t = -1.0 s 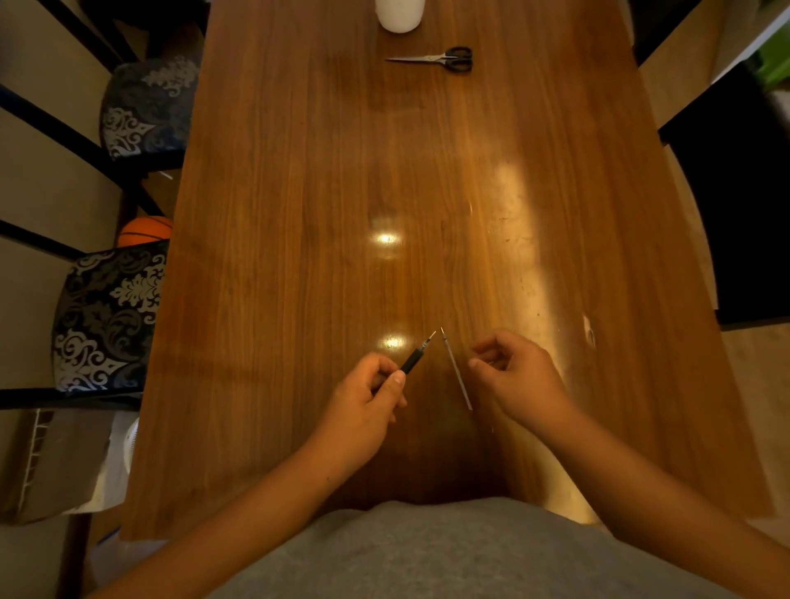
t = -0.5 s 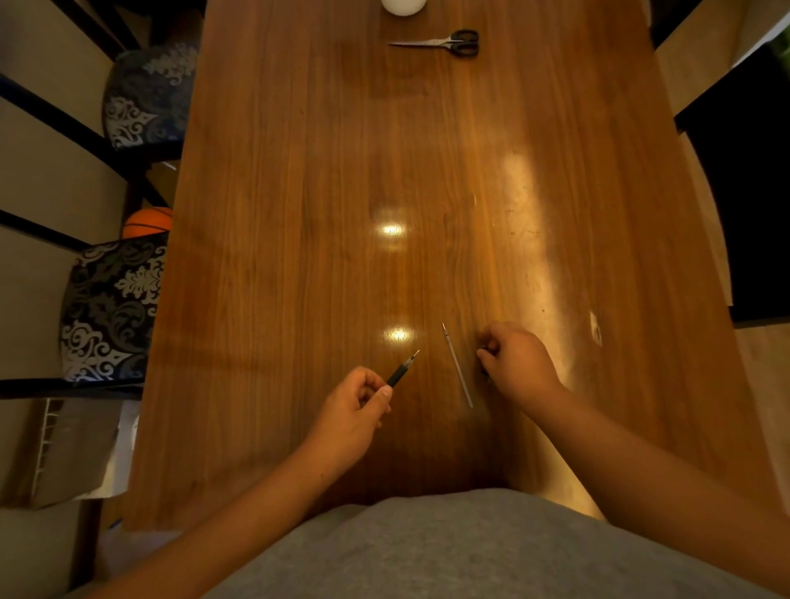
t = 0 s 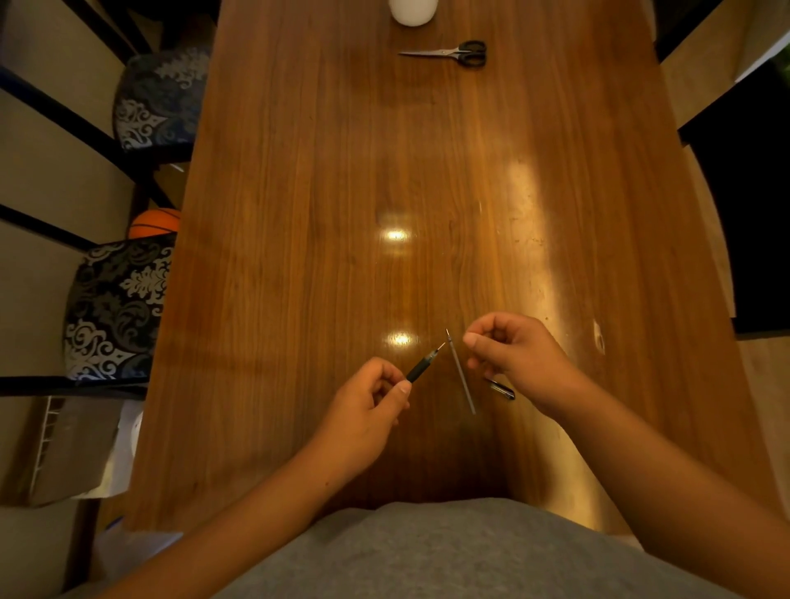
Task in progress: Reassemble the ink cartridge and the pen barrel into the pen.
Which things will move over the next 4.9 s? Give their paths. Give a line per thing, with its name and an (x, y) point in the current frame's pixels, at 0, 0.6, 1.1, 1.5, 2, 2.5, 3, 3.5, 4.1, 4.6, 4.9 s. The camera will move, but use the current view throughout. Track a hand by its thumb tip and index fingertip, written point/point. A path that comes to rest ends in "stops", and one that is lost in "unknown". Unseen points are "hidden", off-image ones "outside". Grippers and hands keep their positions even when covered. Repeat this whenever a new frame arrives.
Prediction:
pen barrel with black grip: (415, 372) (423, 382) (425, 391) (429, 396) (430, 397) (431, 400) (432, 402) (447, 406) (462, 407) (429, 408) (414, 414)
silver pen tip cone: hidden (450, 358) (454, 359) (457, 360) (462, 362) (463, 366) (462, 367) (477, 372) (495, 379) (451, 379) (432, 391)
left hand: (406, 383)/(410, 387) (414, 391)/(420, 396) (415, 395)/(429, 408) (418, 401)/(431, 416) (417, 405)/(430, 417) (417, 405)/(433, 421) (417, 405)/(435, 427) (437, 411)/(452, 427) (454, 418)/(460, 430) (424, 421)/(423, 422) (409, 428)/(408, 428)
right hand: (467, 339)/(465, 343) (452, 355)/(452, 355) (442, 360)/(447, 362) (448, 367)/(448, 368) (449, 376)/(450, 376) (450, 379)/(445, 374) (452, 382)/(436, 373) (473, 381)/(453, 375) (487, 383)/(475, 390) (515, 378)/(525, 373) (495, 395)/(499, 379)

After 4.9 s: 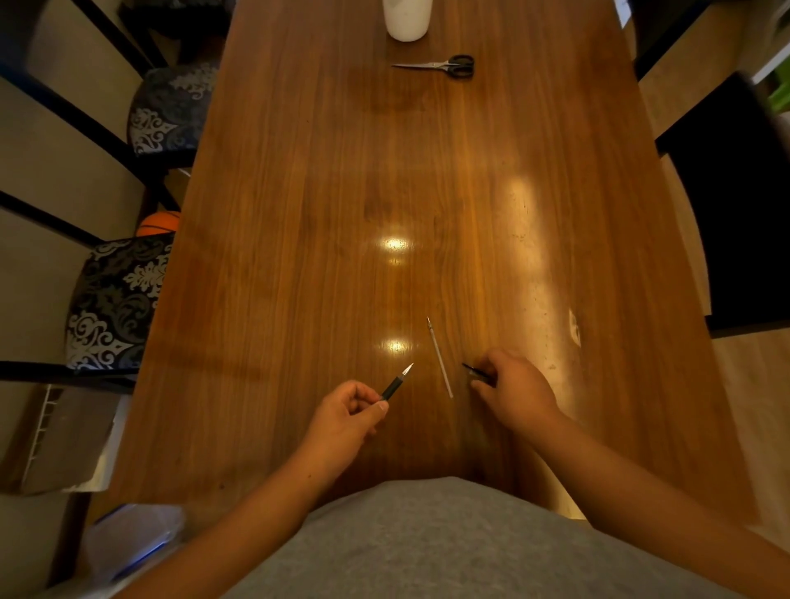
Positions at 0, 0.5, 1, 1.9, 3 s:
pen barrel with black grip: (389, 390) (393, 382) (415, 365) (400, 366) (393, 368)
silver pen tip cone: (407, 369) (414, 359) (445, 343) hidden hidden
black pen cap with clip: (478, 373) (464, 352) (471, 330) (437, 310) (402, 346)
left hand: (384, 403)/(383, 404) (385, 390)/(387, 391) (407, 378)/(408, 375) (407, 358)/(421, 374) (395, 371)/(385, 375)
right hand: (471, 380)/(476, 365) (466, 356)/(466, 358) (470, 328)/(459, 329) (433, 317)/(438, 292) (486, 424)/(509, 378)

